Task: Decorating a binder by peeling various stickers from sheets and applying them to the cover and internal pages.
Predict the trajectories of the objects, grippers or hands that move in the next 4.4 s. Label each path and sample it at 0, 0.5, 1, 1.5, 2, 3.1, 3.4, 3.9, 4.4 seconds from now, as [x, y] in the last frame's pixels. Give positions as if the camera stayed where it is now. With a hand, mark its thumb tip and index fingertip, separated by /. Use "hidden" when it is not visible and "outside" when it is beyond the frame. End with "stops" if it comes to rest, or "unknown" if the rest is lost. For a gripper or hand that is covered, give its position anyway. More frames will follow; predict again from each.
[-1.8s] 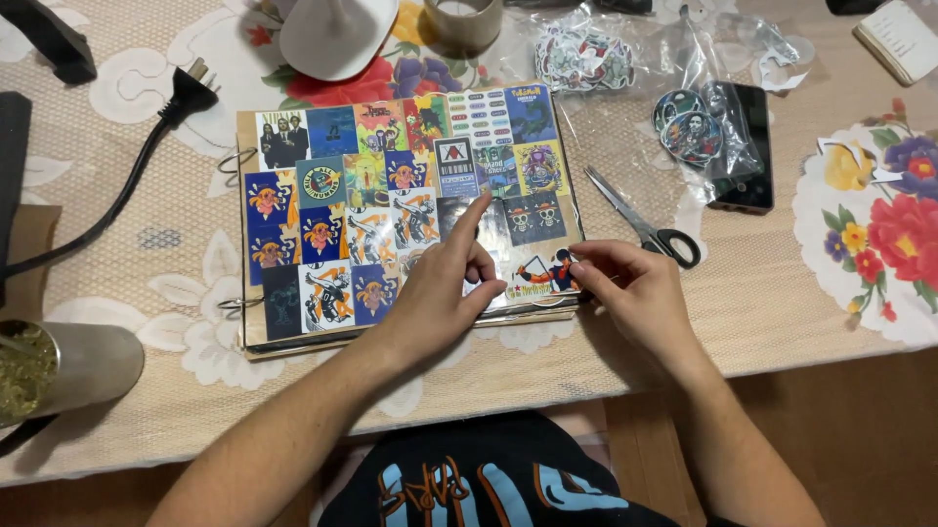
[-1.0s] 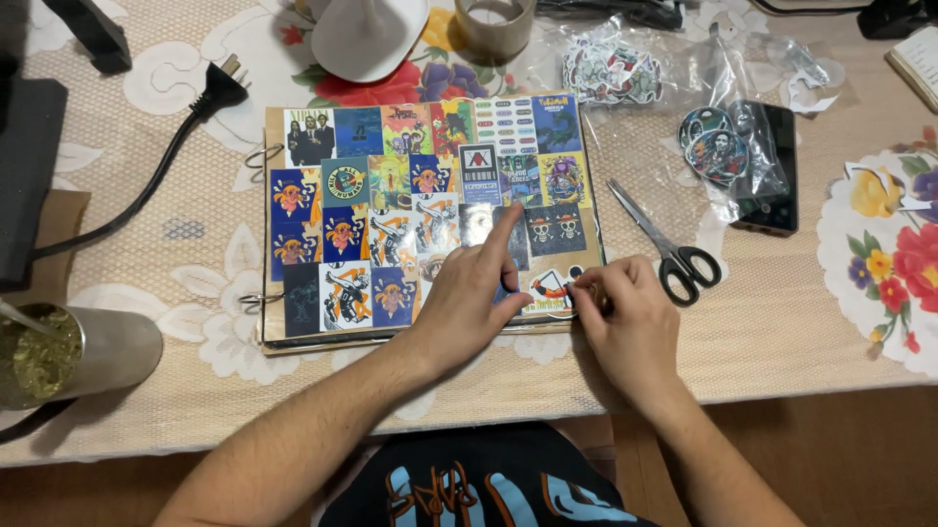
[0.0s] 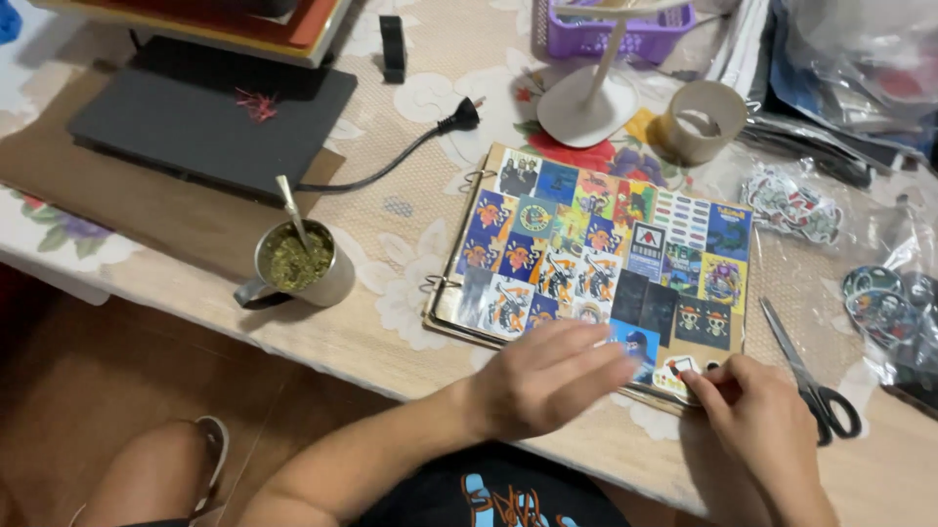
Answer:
metal mate cup with straw: [305, 263] [305, 263] [301, 252] [284, 234] [267, 234] stops
red and white cartoon character sticker: [683, 373] [677, 374] [682, 372] [694, 374] [721, 360] stops
left hand: [610, 378]/[631, 367] [354, 305]/[199, 296] [345, 251]/[187, 190] [288, 271]/[226, 121] [521, 401]/[507, 306] [581, 320]/[579, 237] [561, 299]/[546, 210] [538, 273]/[532, 193] [544, 286]/[539, 199]
right hand: [689, 376]/[712, 397] [684, 363]/[725, 390] [689, 372]/[724, 403] [686, 400]/[715, 355] [741, 396]/[723, 372] [633, 313]/[621, 287] [597, 309]/[599, 267] [550, 284]/[540, 255] [553, 283]/[549, 253]

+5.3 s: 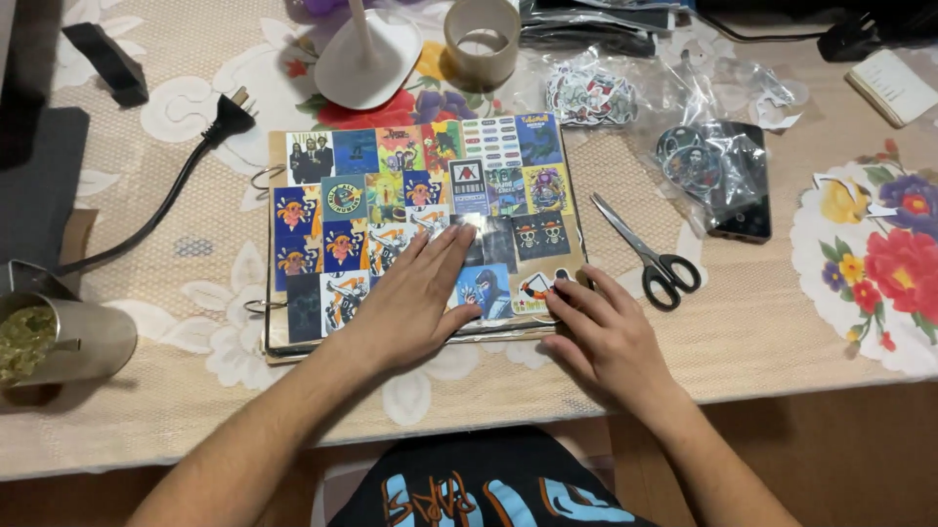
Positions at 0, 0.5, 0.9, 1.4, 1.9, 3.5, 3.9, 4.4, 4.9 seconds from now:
ring binder with sticker-covered pages: [425, 234] [430, 237] [430, 235] [415, 234] [423, 236] [459, 162] [440, 244] [480, 232] [466, 244]
left hand: [484, 313]/[471, 227] [481, 334]/[505, 280] [305, 235]/[222, 215] outside outside [508, 237]/[448, 191] [488, 249]/[457, 227] [500, 286]/[486, 273] [515, 448]/[515, 428]
right hand: [538, 338]/[545, 300] [573, 329]/[560, 318] [645, 249]/[671, 228] [312, 240]/[311, 213] [272, 168]/[292, 172] unknown

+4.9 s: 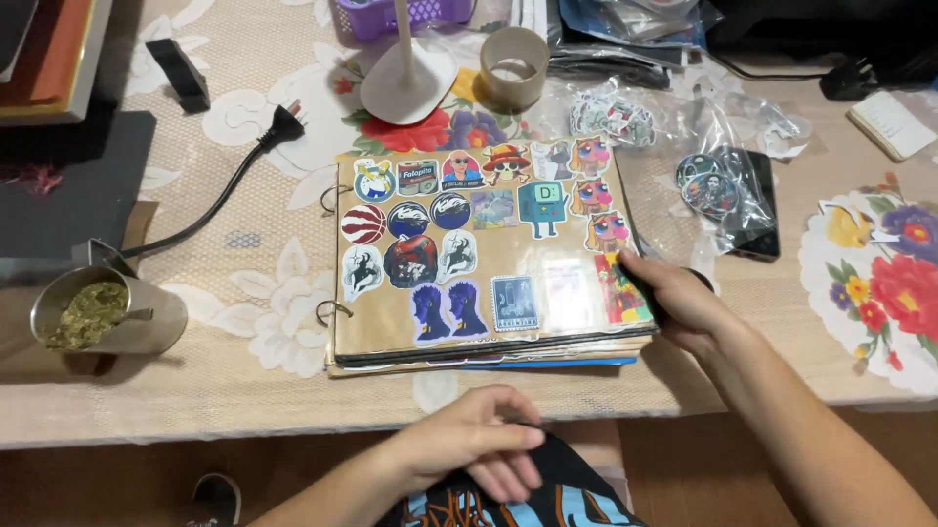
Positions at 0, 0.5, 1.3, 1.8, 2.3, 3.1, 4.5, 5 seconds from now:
ring binder with sticker-covered pages: [487, 252] [486, 255] [474, 250] [467, 242] stops
round white, blue and yellow cartoon sticker: [375, 179] [375, 179] [375, 179] [375, 177] [371, 173] [364, 163] [350, 158] [350, 158]
left hand: [541, 433]/[537, 419] [337, 315]/[314, 266] [334, 202]/[286, 132] [366, 212]/[296, 129] [367, 208]/[297, 126] [372, 208]/[298, 125] [394, 213]/[377, 142] [401, 216]/[374, 139]
right hand: [620, 257]/[603, 263] [613, 268]/[613, 251] [547, 255]/[564, 222] [402, 182]/[407, 168] [395, 169]/[406, 165] [391, 162]/[396, 158] [437, 182]/[440, 163] [436, 173]/[443, 172]

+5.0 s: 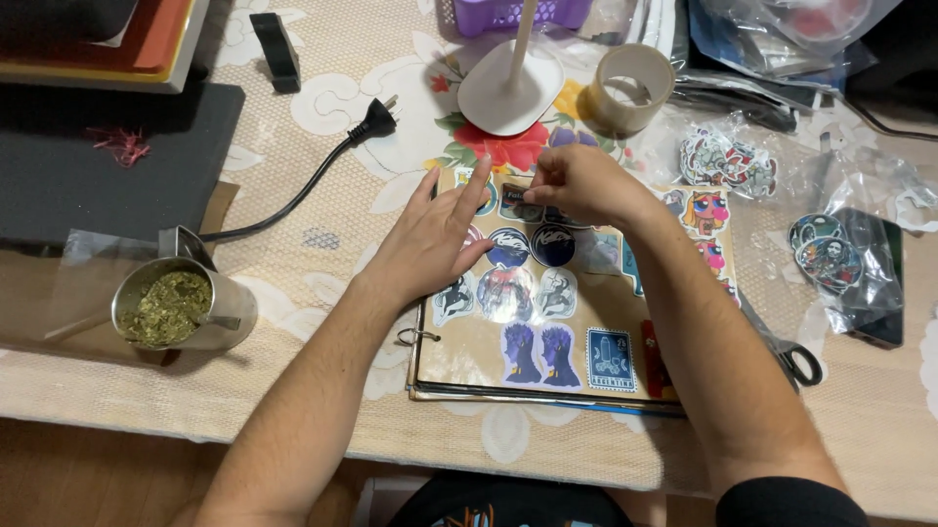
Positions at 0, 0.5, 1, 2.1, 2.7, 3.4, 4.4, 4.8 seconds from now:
left hand: [493, 242]/[487, 161] [492, 242]/[488, 160] [492, 240]/[493, 164] [492, 239]/[499, 169] [511, 245]/[517, 155] [543, 273]/[535, 161] stops
right hand: [533, 198]/[540, 197] [528, 188]/[533, 189] [520, 191]/[529, 188] [511, 202]/[545, 169] [586, 208]/[589, 184] [568, 194]/[574, 191] stops

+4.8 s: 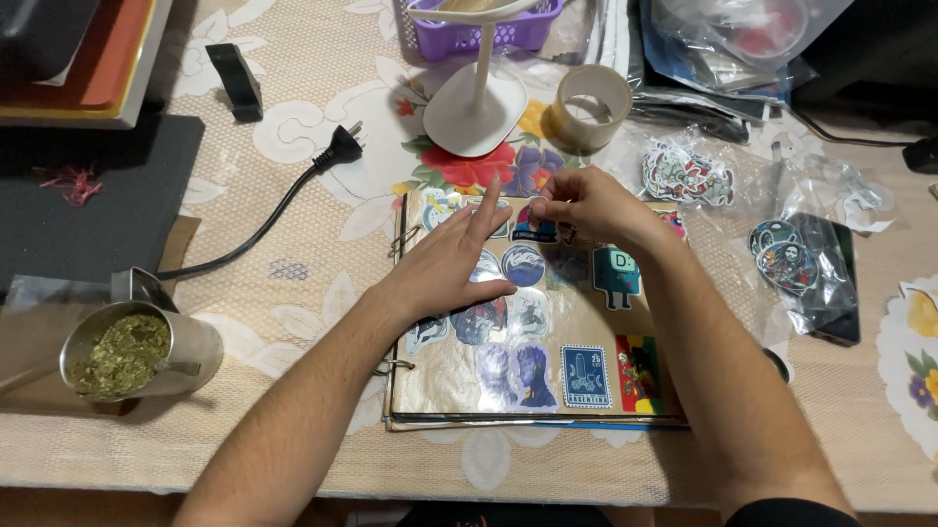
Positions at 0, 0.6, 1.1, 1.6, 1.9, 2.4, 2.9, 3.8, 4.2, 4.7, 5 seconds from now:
left hand: [515, 293]/[498, 179] [516, 292]/[508, 186] [516, 292]/[509, 188] [493, 243]/[450, 143] [445, 310]/[400, 157] [430, 325]/[393, 167] [431, 323]/[394, 166] [434, 324]/[395, 173] stops
right hand: [535, 216]/[542, 215] [525, 211]/[535, 212] [526, 223]/[548, 193] [540, 211]/[557, 194] [475, 266]/[476, 240] [439, 261]/[446, 250] [440, 257]/[445, 256] [423, 262]/[425, 258] [426, 268]/[431, 265] [426, 274]/[426, 269] [433, 276]/[438, 268]

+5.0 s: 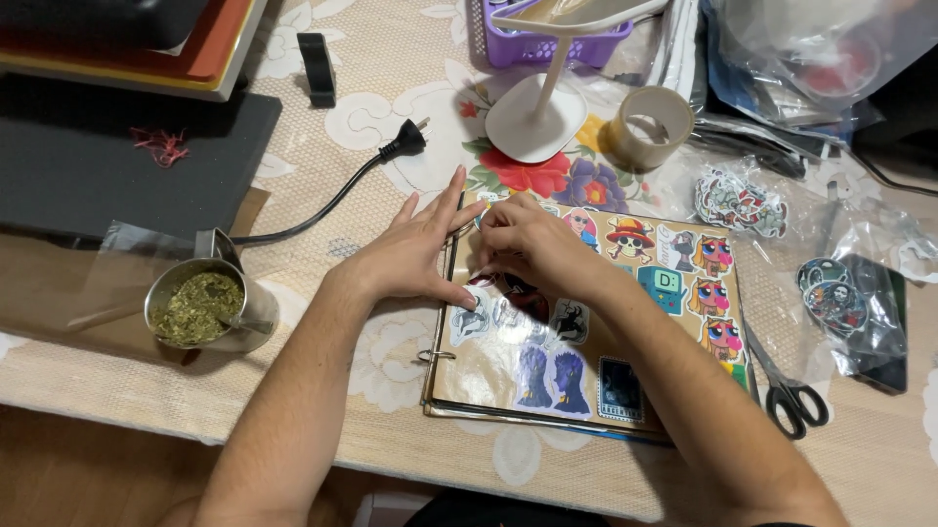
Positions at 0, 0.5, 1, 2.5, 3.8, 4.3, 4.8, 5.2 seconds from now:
round navy and white sticker: [522, 270] [522, 270] [522, 270] [522, 270] [524, 277] [520, 252] [519, 255] [528, 249]
left hand: [478, 319]/[461, 170] [478, 320]/[462, 171] [481, 312]/[455, 167] [474, 266]/[476, 160] [493, 294]/[503, 189] [495, 293]/[501, 183] [493, 287]/[515, 198] [497, 256]/[525, 193]
right hand: [481, 272]/[487, 265] [491, 273]/[501, 269] [489, 254]/[488, 218] [530, 233]/[535, 218] [537, 272]/[540, 269] [528, 245]/[535, 239] [516, 260]/[537, 235] [572, 235]/[583, 222]

